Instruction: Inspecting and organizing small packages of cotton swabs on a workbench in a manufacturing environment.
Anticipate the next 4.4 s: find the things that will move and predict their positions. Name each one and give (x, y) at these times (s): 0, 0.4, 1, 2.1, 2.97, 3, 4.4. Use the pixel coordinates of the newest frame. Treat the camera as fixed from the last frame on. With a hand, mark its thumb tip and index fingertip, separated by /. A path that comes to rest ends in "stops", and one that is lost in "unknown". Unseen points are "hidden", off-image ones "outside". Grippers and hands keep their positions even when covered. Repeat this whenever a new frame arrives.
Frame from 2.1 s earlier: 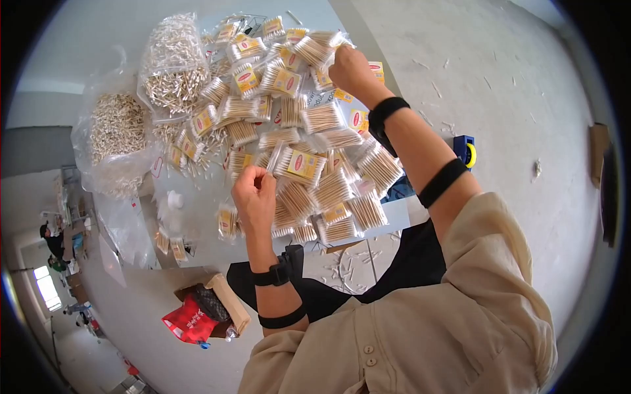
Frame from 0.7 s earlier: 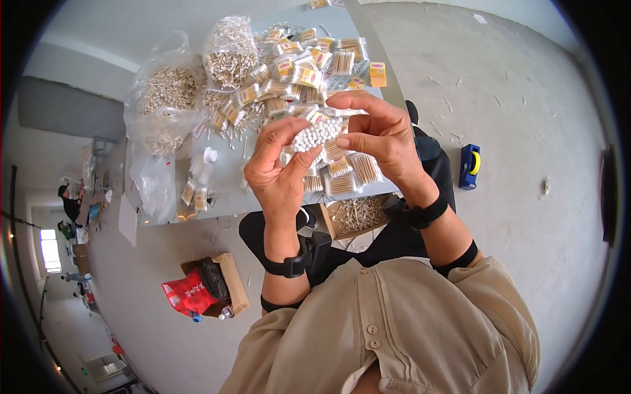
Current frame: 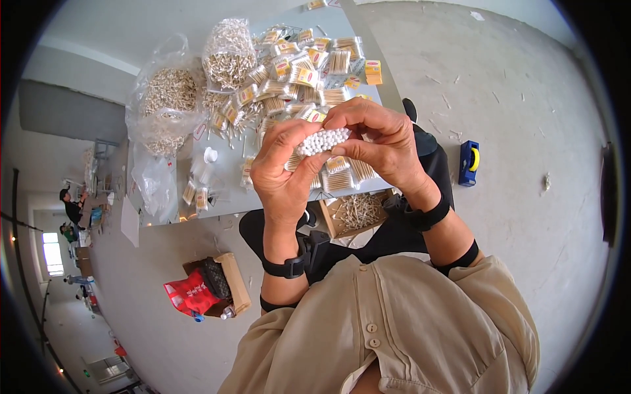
left hand: (327, 149)/(315, 126) (328, 151)/(316, 128) (334, 155)/(322, 132) (325, 154)/(320, 143) (332, 158)/(327, 143) (332, 158)/(327, 143) (314, 167)/(310, 158)
right hand: (335, 150)/(332, 126) (334, 152)/(331, 127) (338, 150)/(326, 128) (327, 154)/(325, 140) (328, 158)/(325, 141) (328, 158)/(324, 142) (325, 168)/(325, 158)

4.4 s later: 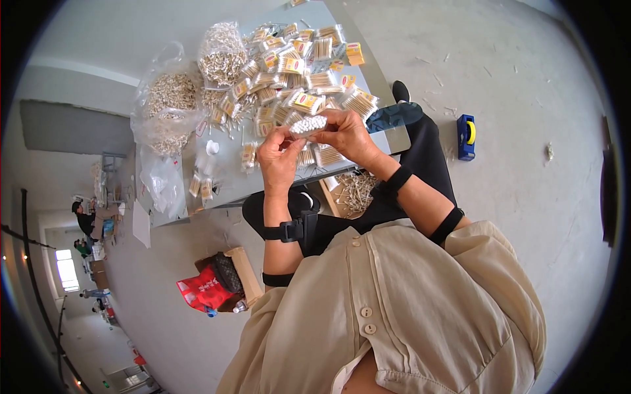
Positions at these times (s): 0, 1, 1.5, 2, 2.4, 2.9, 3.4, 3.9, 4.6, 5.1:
clear packet of cotton swabs with yellow label: (308, 125) (325, 151) (328, 149) (327, 147) (327, 147) (331, 144) (333, 154) (336, 152) (335, 146) (320, 139)
left hand: (303, 140)/(298, 132) (316, 155)/(314, 147) (315, 154)/(312, 146) (318, 159)/(313, 150) (318, 159)/(312, 149) (312, 153)/(315, 147) (318, 160)/(318, 146) (322, 158)/(321, 152) (319, 159)/(317, 154) (305, 154)/(307, 148)
right hand: (312, 139)/(312, 130) (331, 157)/(326, 144) (328, 160)/(325, 142) (330, 161)/(327, 145) (331, 160)/(328, 143) (330, 147)/(335, 142) (338, 141)/(340, 143) (341, 141)/(340, 144) (343, 141)/(345, 142) (321, 155)/(325, 146)

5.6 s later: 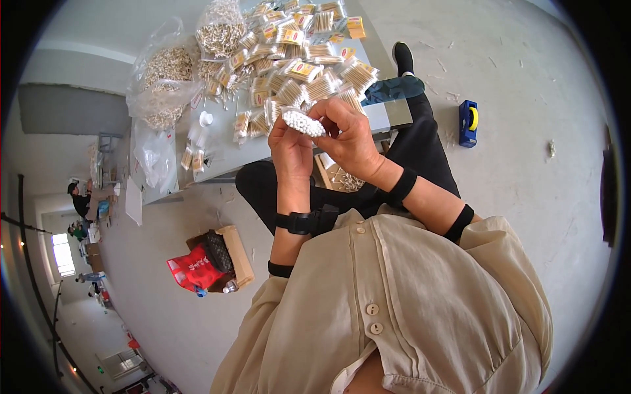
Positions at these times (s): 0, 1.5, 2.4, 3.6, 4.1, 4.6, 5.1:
clear packet of cotton swabs with yellow label: (303, 123) (297, 133) (296, 139) (306, 124) (287, 120) (282, 120) (282, 121)
left hand: (298, 119)/(296, 113) (303, 144)/(294, 125) (309, 151)/(299, 129) (289, 116)/(304, 109) (261, 112)/(284, 101) stops
right hand: (314, 134)/(315, 119) (309, 140)/(311, 123) (311, 143)/(314, 129) (307, 135)/(316, 119) (302, 124)/(303, 114) stops

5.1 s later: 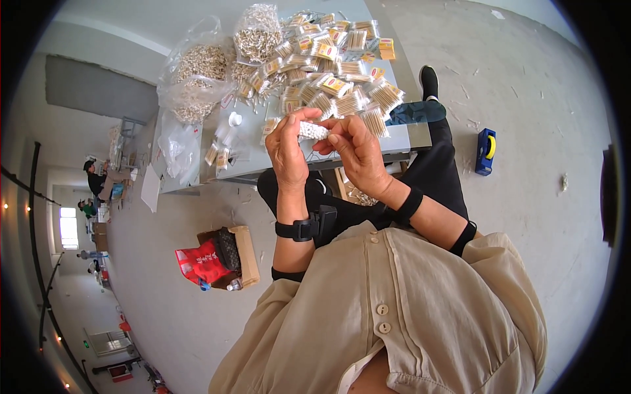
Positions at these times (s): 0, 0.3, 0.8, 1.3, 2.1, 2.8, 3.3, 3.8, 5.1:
left hand: (290, 119)/(312, 113) (287, 119)/(313, 114) (290, 120)/(314, 114) (304, 131)/(315, 112) (315, 132)/(316, 117) (310, 143)/(314, 122) (313, 144)/(314, 123) (315, 145)/(316, 124) (321, 148)/(323, 129)
right hand: (332, 135)/(336, 137) (332, 137)/(333, 138) (323, 148)/(330, 131) (325, 143)/(329, 133) (327, 141)/(325, 126) (323, 149)/(325, 132) (324, 150)/(326, 132) (326, 148)/(326, 134) (337, 134)/(337, 136)

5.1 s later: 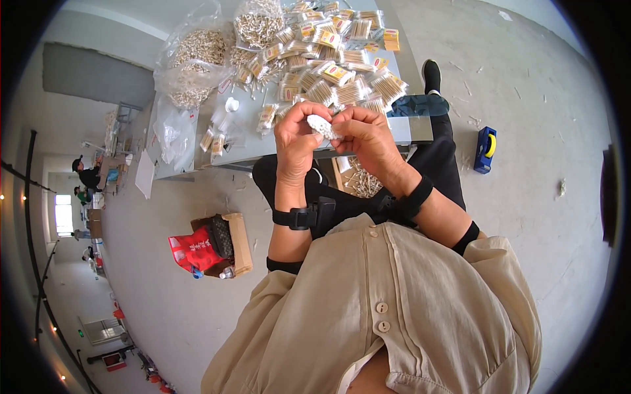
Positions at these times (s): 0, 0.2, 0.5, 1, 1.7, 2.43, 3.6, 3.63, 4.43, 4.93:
left hand: (320, 137)/(323, 117) (320, 137)/(325, 116) (317, 133)/(322, 112) (306, 115)/(315, 104) (302, 110)/(306, 107) (304, 105)/(308, 105) (330, 132)/(322, 113) (330, 132)/(322, 113) (322, 134)/(315, 114) (327, 135)/(322, 117)
right hand: (337, 123)/(338, 125) (339, 122)/(339, 123) (335, 125)/(335, 123) (325, 138)/(335, 122) (334, 129)/(336, 127) (320, 134)/(328, 115) (327, 128)/(324, 110) (326, 128)/(323, 110) (322, 131)/(318, 114) (322, 133)/(316, 115)

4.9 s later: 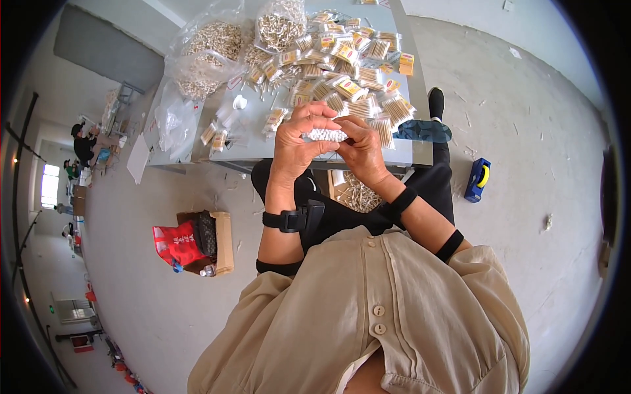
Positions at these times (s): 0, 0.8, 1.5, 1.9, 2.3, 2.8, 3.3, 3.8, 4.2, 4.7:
clear packet of cotton swabs with yellow label: (327, 135) (329, 136) (324, 125) (317, 126) (323, 132) (329, 124) (333, 124) (344, 138) (335, 137) (344, 138)
left hand: (339, 147)/(337, 129) (344, 149)/(341, 132) (319, 135)/(314, 116) (306, 120)/(313, 108) (307, 125)/(320, 109) (298, 119)/(312, 101) (330, 133)/(329, 137) (314, 135)/(310, 142) (326, 134)/(320, 140) (338, 141)/(333, 145)
right hand: (333, 144)/(330, 126) (330, 145)/(332, 127) (319, 139)/(324, 120) (315, 135)/(317, 114) (314, 139)/(316, 116) (305, 135)/(310, 118) (345, 100)/(336, 100) (350, 118)/(348, 118) (334, 133)/(330, 132) (340, 133)/(344, 142)

